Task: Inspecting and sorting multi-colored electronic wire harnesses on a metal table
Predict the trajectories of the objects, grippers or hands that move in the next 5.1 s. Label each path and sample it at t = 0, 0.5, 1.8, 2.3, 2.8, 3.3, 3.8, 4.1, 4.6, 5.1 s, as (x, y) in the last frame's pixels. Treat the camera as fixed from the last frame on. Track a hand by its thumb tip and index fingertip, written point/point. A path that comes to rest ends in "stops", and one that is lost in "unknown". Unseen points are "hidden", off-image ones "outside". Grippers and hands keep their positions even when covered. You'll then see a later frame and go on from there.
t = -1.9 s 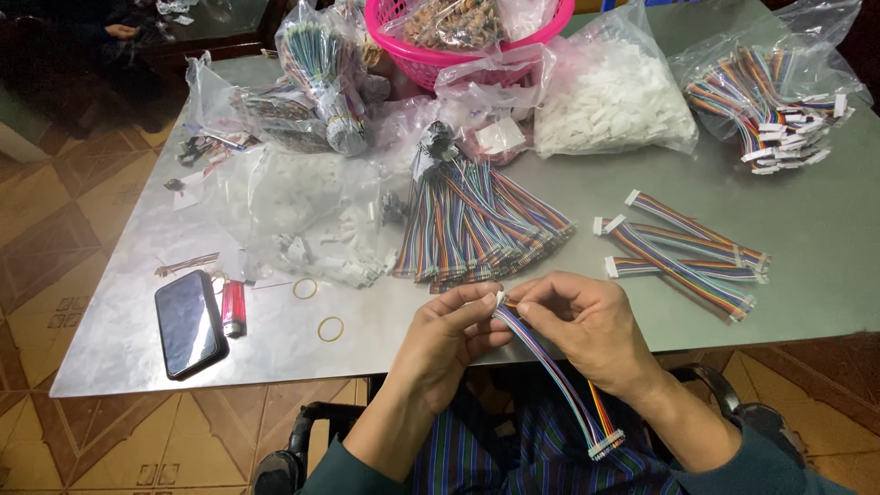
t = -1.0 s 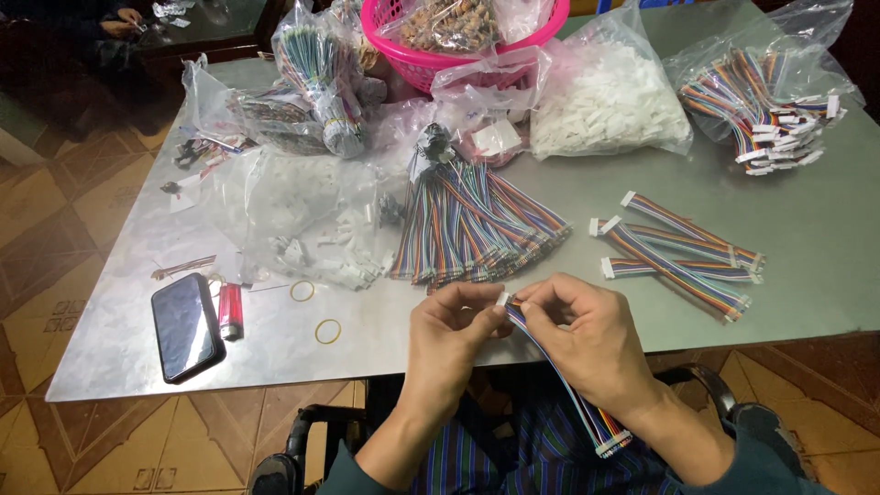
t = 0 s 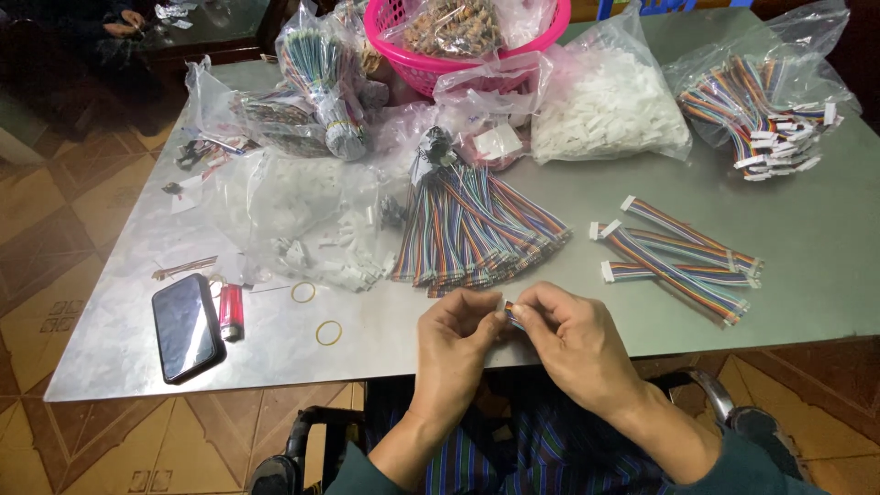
rainbow ribbon wire harness: (516, 316) (597, 242) (672, 267) stops
rainbow ribbon wire harness: hidden hidden (505, 296) (489, 289) (496, 294) (516, 289) (526, 300) (540, 314) (542, 339) (539, 394)
left hand: (506, 312)/(502, 305) (514, 311)/(475, 241) (501, 294)/(510, 305) (493, 336)/(493, 342) (498, 334)/(492, 349) (503, 350)/(496, 362) (511, 361)/(500, 372) (517, 376)/(508, 388) (517, 396)/(512, 399) (510, 321)/(501, 330)
right hand: (514, 310)/(515, 326) (587, 221)/(594, 217) (517, 311)/(506, 291) (496, 325)/(494, 323) (499, 325)/(503, 336) (493, 334)/(492, 335) (497, 332)/(498, 337) (514, 311)/(515, 315) (529, 293)/(534, 299) (499, 345)/(499, 351)

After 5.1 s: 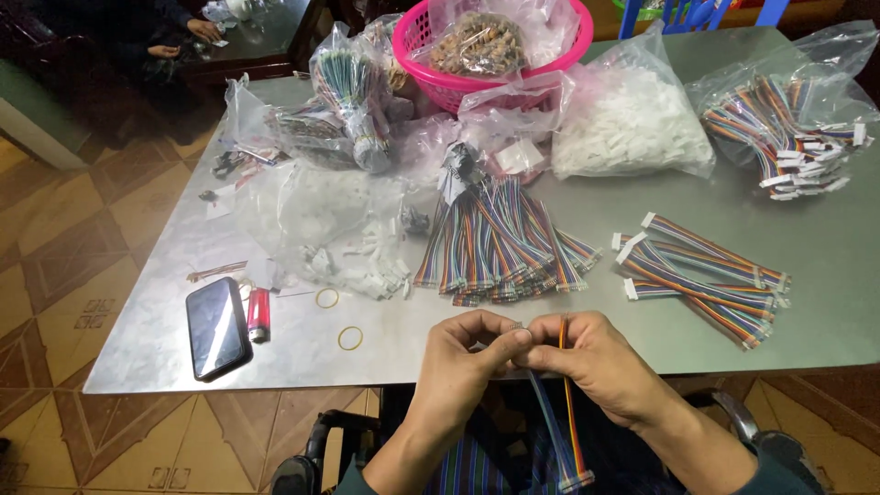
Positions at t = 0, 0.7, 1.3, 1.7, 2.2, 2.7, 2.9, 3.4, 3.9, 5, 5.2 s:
rainbow ribbon wire harness: (557, 406) (571, 371) (581, 355) (579, 355) (549, 332) (551, 332) (557, 333) (585, 368) (539, 327) stops
left hand: (529, 332)/(520, 341) (446, 309)/(425, 302) (461, 299)/(459, 288) (494, 303)/(493, 298) (497, 300)/(507, 287) (501, 302)/(508, 293) (502, 308)/(505, 295) (510, 323)/(507, 304) (507, 322)/(506, 306) stops
right hand: (517, 355)/(517, 362) (520, 328)/(519, 335) (526, 319)/(530, 320) (528, 316)/(529, 318) (520, 323)/(519, 324) (522, 325)/(526, 332) (522, 322)/(531, 339) (525, 331)/(530, 339) (521, 324)/(523, 337) (518, 329)/(513, 336) (517, 328)/(522, 343)

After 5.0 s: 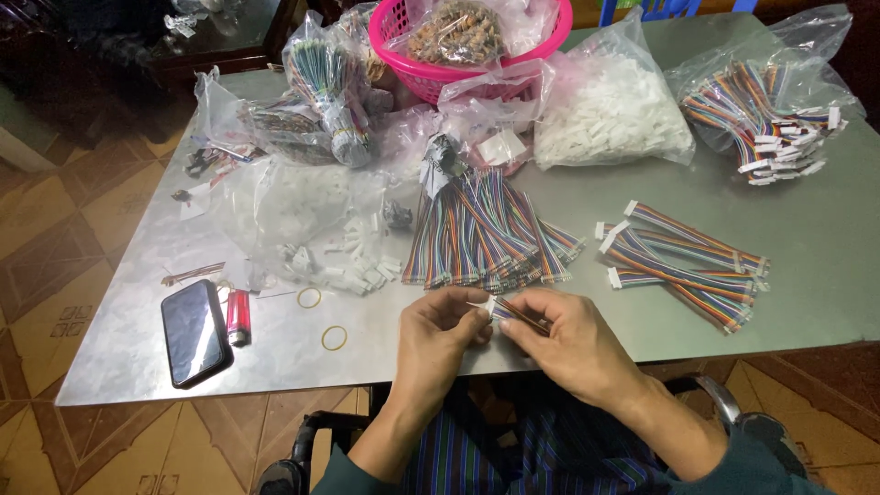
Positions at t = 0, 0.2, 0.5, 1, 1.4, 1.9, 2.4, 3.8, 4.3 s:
rainbow ribbon wire harness: (523, 320) (523, 319) (519, 318) (512, 324) (526, 342) (538, 359) (543, 364) (533, 339) (538, 388)
small white connector housing: (491, 307) (494, 308) (495, 308) (498, 302) (496, 304) (494, 300) (495, 305) (517, 266) hidden
left hand: (487, 309)/(489, 303) (489, 310)/(490, 302) (491, 312)/(491, 304) (496, 305)/(500, 325) (488, 301)/(487, 329) (487, 297)/(484, 326) (486, 300)/(483, 329) (552, 406)/(542, 416) (508, 314)/(497, 322)
right hand: (502, 323)/(497, 330) (501, 322)/(506, 337) (506, 322)/(507, 336) (500, 323)/(493, 329) (500, 316)/(498, 325) (499, 323)/(501, 337) (497, 326)/(502, 341) (525, 290)/(531, 291) (504, 334)/(505, 344)

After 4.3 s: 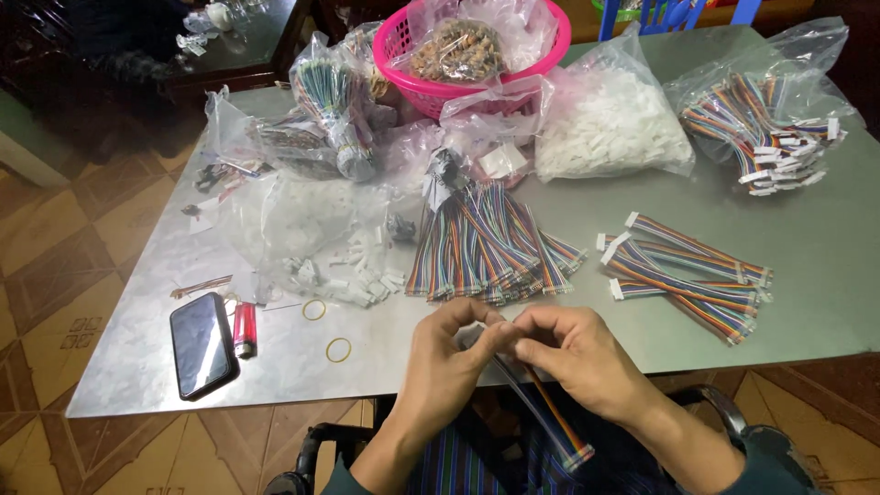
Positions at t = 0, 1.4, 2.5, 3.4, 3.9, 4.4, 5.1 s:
rainbow ribbon wire harness: (542, 399) (571, 390) (518, 337) (629, 245) (681, 277) stops
rainbow ribbon wire harness: hidden hidden hidden hidden (541, 244) (494, 304) (505, 305)
left hand: (511, 324)/(501, 332) (491, 319)/(495, 310) (504, 330)/(502, 316) (506, 326)/(503, 313) (530, 334)/(528, 300) (504, 344)/(505, 331) (506, 355)/(501, 365)
right hand: (508, 344)/(509, 355) (516, 324)/(518, 337) (514, 327)/(520, 343) (606, 236)/(610, 224) (563, 282)/(569, 264) (525, 331)/(523, 312) (510, 345)/(514, 352)

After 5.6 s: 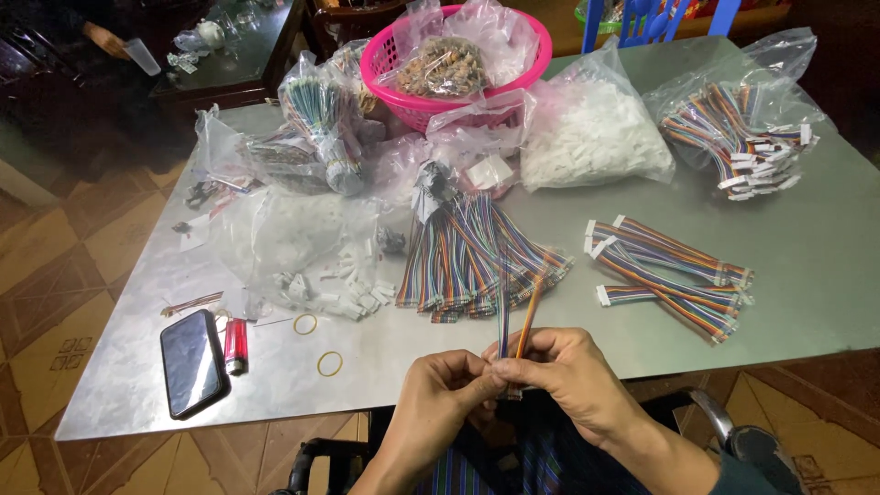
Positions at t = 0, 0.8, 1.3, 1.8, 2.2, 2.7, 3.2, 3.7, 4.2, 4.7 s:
rainbow ribbon wire harness: (514, 323) (528, 369) (513, 417) (532, 418) (534, 395) (547, 384) (548, 385) (532, 379) (518, 348) (523, 350)
left hand: (505, 376)/(497, 392) (504, 427)/(494, 436) (503, 353)/(496, 349) (497, 345)/(487, 360) (482, 336)/(475, 334) (379, 323)/(391, 314) (392, 325)/(385, 329) (475, 347)/(476, 339) (472, 328)/(480, 316) (477, 329)/(484, 319)
right hand: (495, 365)/(488, 354) (514, 333)/(511, 332) (488, 370)/(488, 377) (490, 372)/(497, 384) (493, 349)/(493, 358) (497, 346)/(497, 356) (496, 347)/(499, 359) (494, 348)/(492, 360) (502, 345)/(506, 362) (499, 348)/(508, 364)

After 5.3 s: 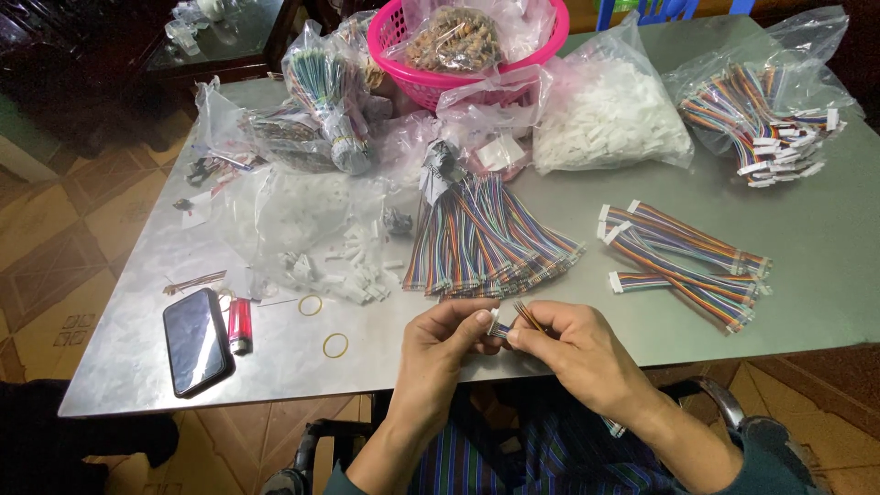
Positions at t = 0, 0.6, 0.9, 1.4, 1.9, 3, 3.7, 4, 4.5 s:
rainbow ribbon wire harness: (539, 337) (547, 340) (572, 375) (530, 332) (526, 331) (515, 339) (516, 335) (542, 350) (509, 328)
small white connector housing: (492, 322) (496, 324) (496, 325) (493, 324) (494, 324) (498, 320) (498, 309) (519, 273) (483, 248)
left hand: (491, 314)/(497, 306) (493, 331)/(497, 311) (494, 332)/(497, 314) (492, 326)/(496, 315) (492, 329)/(494, 316) (488, 316)/(490, 341) (488, 311)/(488, 338) (561, 402)/(549, 400) (531, 379)/(512, 396)
right hand: (510, 331)/(526, 356) (519, 330)/(541, 356) (516, 335)/(523, 351) (512, 338)/(512, 352) (508, 334)/(506, 350) (504, 331)/(504, 342) (497, 333)/(494, 344) (519, 293)/(518, 303) (508, 357)/(519, 371)

